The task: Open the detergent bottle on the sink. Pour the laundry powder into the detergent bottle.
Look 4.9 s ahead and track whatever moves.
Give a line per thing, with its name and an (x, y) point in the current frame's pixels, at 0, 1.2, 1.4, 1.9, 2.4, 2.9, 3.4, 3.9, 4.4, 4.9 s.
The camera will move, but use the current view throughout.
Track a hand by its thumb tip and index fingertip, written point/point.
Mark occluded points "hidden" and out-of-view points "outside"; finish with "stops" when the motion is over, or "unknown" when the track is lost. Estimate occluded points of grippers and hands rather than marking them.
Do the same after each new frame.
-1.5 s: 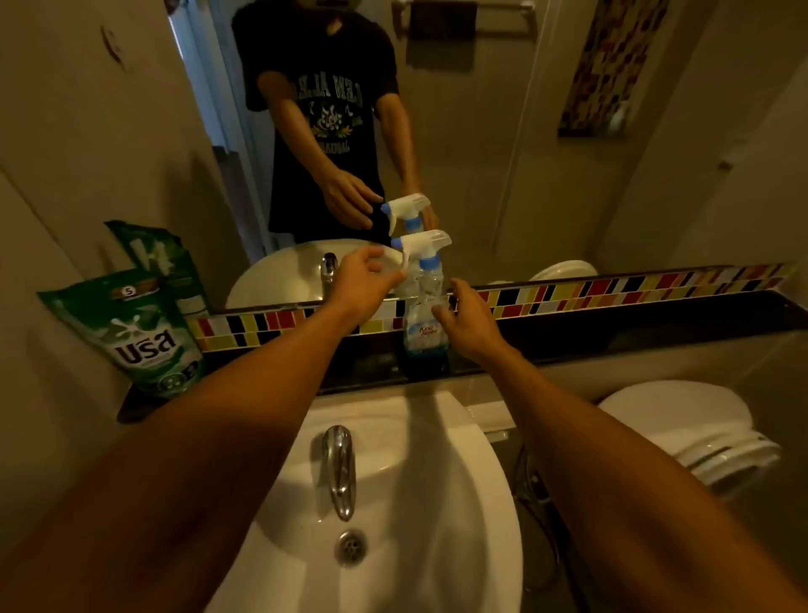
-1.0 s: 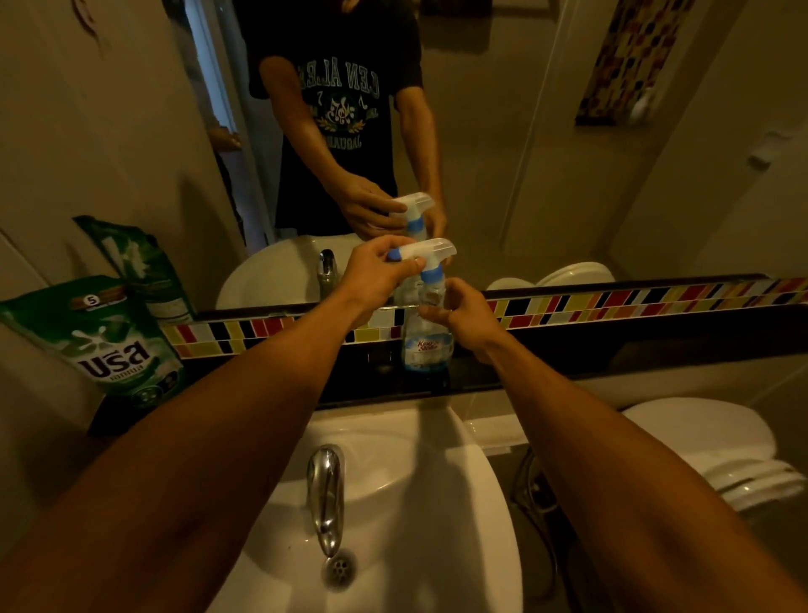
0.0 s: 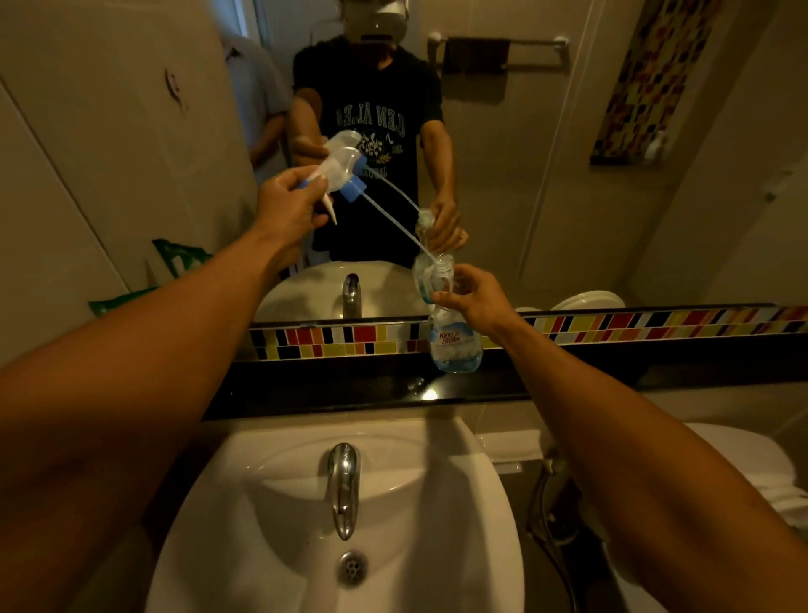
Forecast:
clear spray bottle with blue label: (452, 324) (429, 337) (406, 340) (383, 346) (388, 342) stops
white and blue spray head: (337, 176) (312, 321) (312, 342) (316, 370) (316, 375) (315, 382) stops
green laundry detergent pouch: (120, 303) (120, 303) (120, 303) (120, 303) (120, 303) (120, 303) (120, 303) (138, 341) (158, 331) (244, 302)
left hand: (324, 180)/(326, 173) (308, 331)/(305, 327) (308, 353)/(303, 350) (310, 383)/(306, 377) (307, 386)/(299, 379) (227, 361)/(227, 356) (116, 356)/(97, 333) (115, 338)/(124, 335) (142, 316)/(151, 321) (212, 259)/(226, 263)
right hand: (435, 296)/(438, 275) (422, 312)/(425, 292) (401, 317)/(402, 299) (376, 326)/(379, 305) (382, 331)/(402, 301) (319, 344)/(321, 335) (226, 335)/(226, 318) (209, 326)/(199, 327) (233, 321)/(227, 327) (307, 295)/(318, 278)

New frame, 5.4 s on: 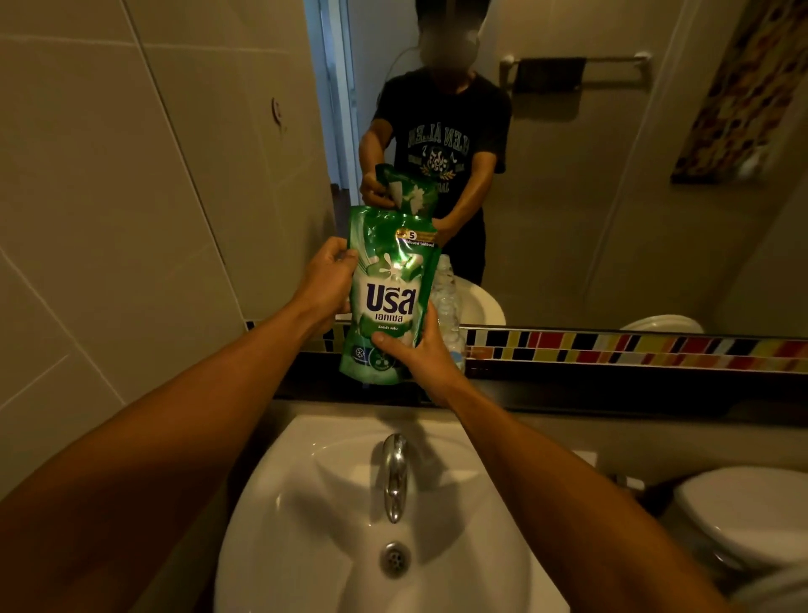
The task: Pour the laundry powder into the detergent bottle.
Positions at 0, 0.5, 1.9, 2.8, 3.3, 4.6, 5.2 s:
green laundry detergent pouch: (389, 293) (393, 316) (394, 324) (392, 320) (391, 319) (386, 314) (384, 313)
left hand: (355, 251)/(364, 254) (363, 269)/(362, 260) (381, 270)/(381, 247) (384, 267)/(386, 248) (384, 266)/(386, 247) (383, 258)/(387, 242) (380, 257)/(383, 239)
right hand: (372, 338)/(403, 294) (379, 358)/(434, 302) (381, 349)/(436, 312) (381, 339)/(432, 308) (381, 339)/(429, 308) (374, 331)/(427, 307) (374, 327)/(427, 306)

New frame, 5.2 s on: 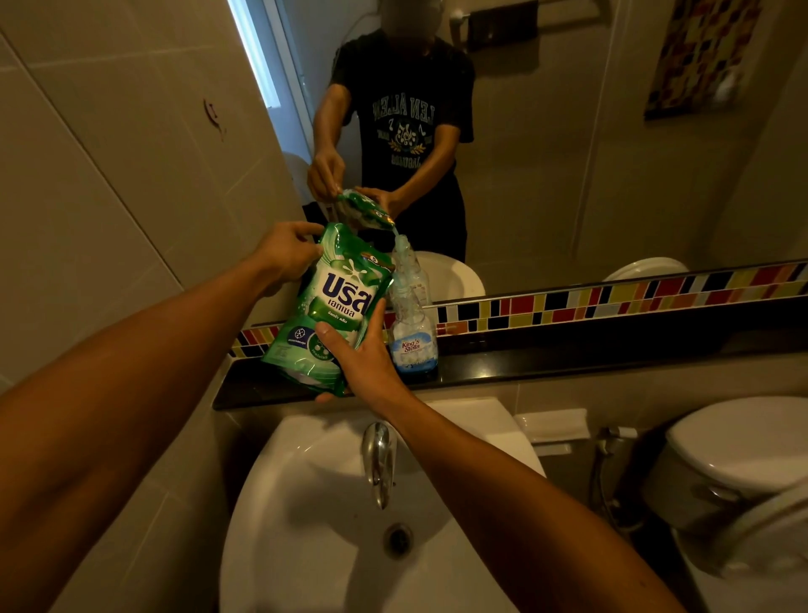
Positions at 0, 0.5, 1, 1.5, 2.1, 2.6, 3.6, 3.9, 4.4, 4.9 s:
green laundry detergent pouch: (332, 306) (333, 305) (333, 305) (333, 303) (330, 302) (330, 300) (330, 300) (338, 307) (361, 329) (353, 325)
left hand: (319, 249)/(322, 230) (321, 248)/(324, 231) (323, 248)/(327, 231) (324, 247)/(327, 229) (323, 246)/(327, 228) (323, 245)/(327, 227) (325, 242)/(327, 223) (325, 250)/(329, 233) (327, 287)/(334, 280) (307, 302)/(309, 302)
right hand: (314, 323)/(377, 292) (315, 329)/(380, 294) (315, 326)/(379, 294) (314, 326)/(381, 295) (310, 325)/(378, 294) (312, 323)/(375, 291) (309, 321)/(371, 289) (317, 330)/(379, 294) (347, 368)/(398, 308) (354, 371)/(391, 308)

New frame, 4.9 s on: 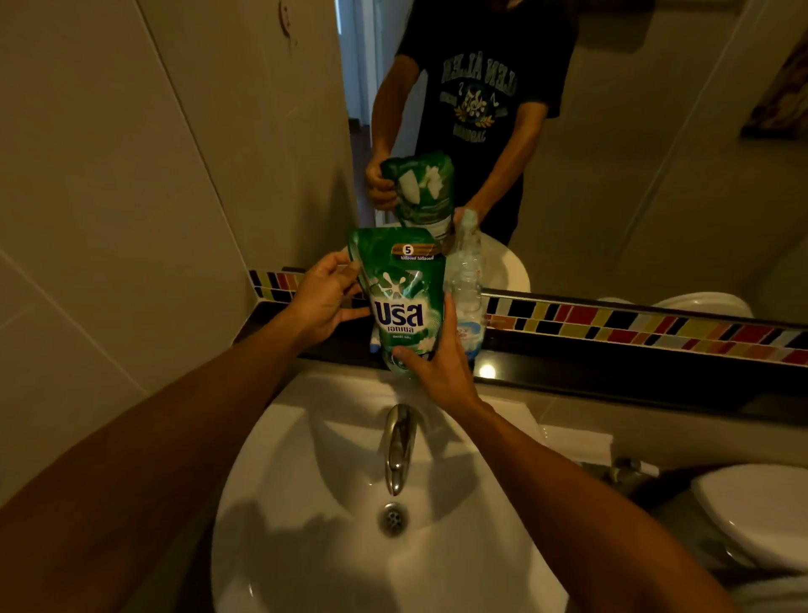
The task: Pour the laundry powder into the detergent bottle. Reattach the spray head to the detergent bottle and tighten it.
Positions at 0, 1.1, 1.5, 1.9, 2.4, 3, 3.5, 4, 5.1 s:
clear spray bottle with blue label: (467, 316) (467, 316) (467, 316) (467, 316) (467, 316) (457, 315) (452, 320) stops
white and blue spray head: (375, 341) (375, 341) (375, 341) (375, 341) (379, 332) (384, 328) (382, 329) (357, 308) (317, 238)
green laundry detergent pouch: (400, 298) (239, 278) stops
left hand: (361, 264)/(364, 265) (213, 271)/(213, 266) (219, 283)/(205, 276) (306, 334)/(294, 318) (380, 330)/(359, 321) (388, 329)/(375, 330) (384, 334)/(370, 336) (363, 318)/(352, 302) (326, 251)/(311, 225)
right hand: (396, 350)/(449, 290) (287, 268)/(292, 246) (286, 285)/(295, 252) (354, 337)/(367, 310) (449, 323)/(483, 307) (445, 332)/(468, 301) (440, 342)/(459, 317) (436, 345)/(454, 320) (442, 306)/(452, 296)

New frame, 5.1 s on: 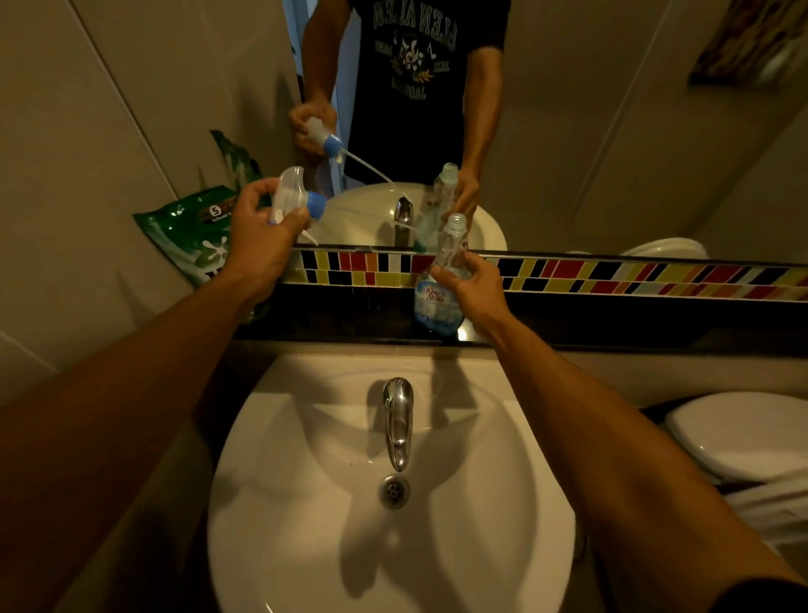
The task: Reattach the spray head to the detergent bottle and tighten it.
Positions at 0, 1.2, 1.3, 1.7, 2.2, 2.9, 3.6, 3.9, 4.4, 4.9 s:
clear spray bottle with blue label: (443, 283) (492, 324) (490, 323) (458, 315) (449, 313) (449, 314) (450, 313) (449, 309) (443, 310) (437, 311)
white and blue spray head: (294, 200) (338, 21) (355, 36) (438, 156) (433, 176) (436, 186) (434, 180) (429, 174) (424, 175) (421, 176)
left hand: (306, 215)/(284, 186) (340, 43)/(332, 3) (354, 55)/(348, 12) (431, 168)/(440, 119) (426, 191)/(436, 149) (445, 211)/(440, 161) (440, 207)/(434, 157) (446, 201)/(429, 149) (441, 201)/(428, 147) (432, 201)/(424, 149)
right hand: (436, 270)/(444, 258) (475, 301)/(484, 283) (472, 301)/(478, 283) (441, 295)/(446, 277) (431, 289)/(436, 273) (433, 286)/(438, 278) (430, 282)/(436, 276) (428, 279)/(433, 271) (424, 281)/(429, 274) (420, 280)/(424, 273)

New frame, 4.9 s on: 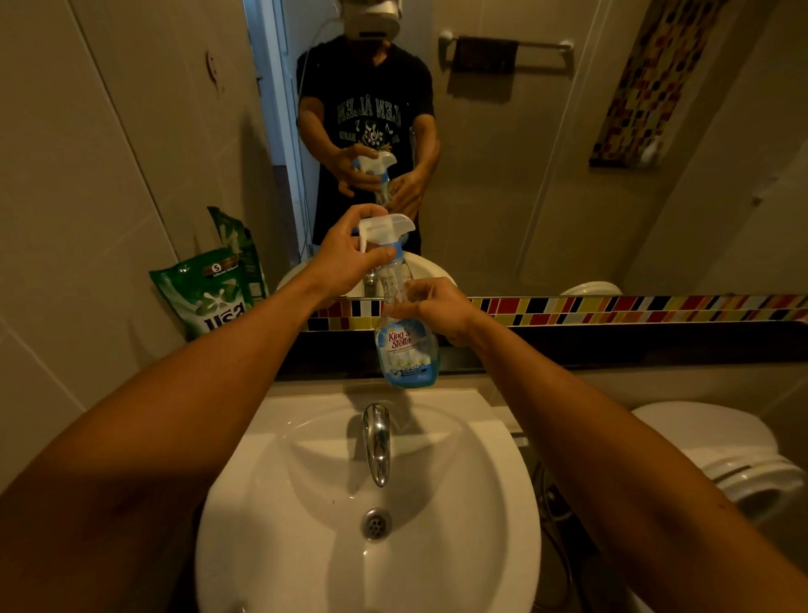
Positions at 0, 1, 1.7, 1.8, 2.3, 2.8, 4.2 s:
clear spray bottle with blue label: (404, 332) (402, 332) (402, 340) (403, 345) (407, 343) (421, 342) (454, 316)
white and blue spray head: (386, 233) (385, 232) (383, 236) (384, 239) (389, 242) (407, 255) (456, 259)
left hand: (395, 251)/(387, 216) (392, 251)/(384, 215) (399, 253)/(389, 219) (400, 257)/(390, 222) (404, 262)/(394, 226) (403, 272)/(383, 239) (421, 368)/(392, 344)
right hand: (390, 310)/(392, 306) (386, 308)/(391, 307) (390, 316)/(391, 314) (392, 321)/(391, 317) (396, 322)/(397, 317) (407, 326)/(409, 314) (451, 307)/(447, 284)

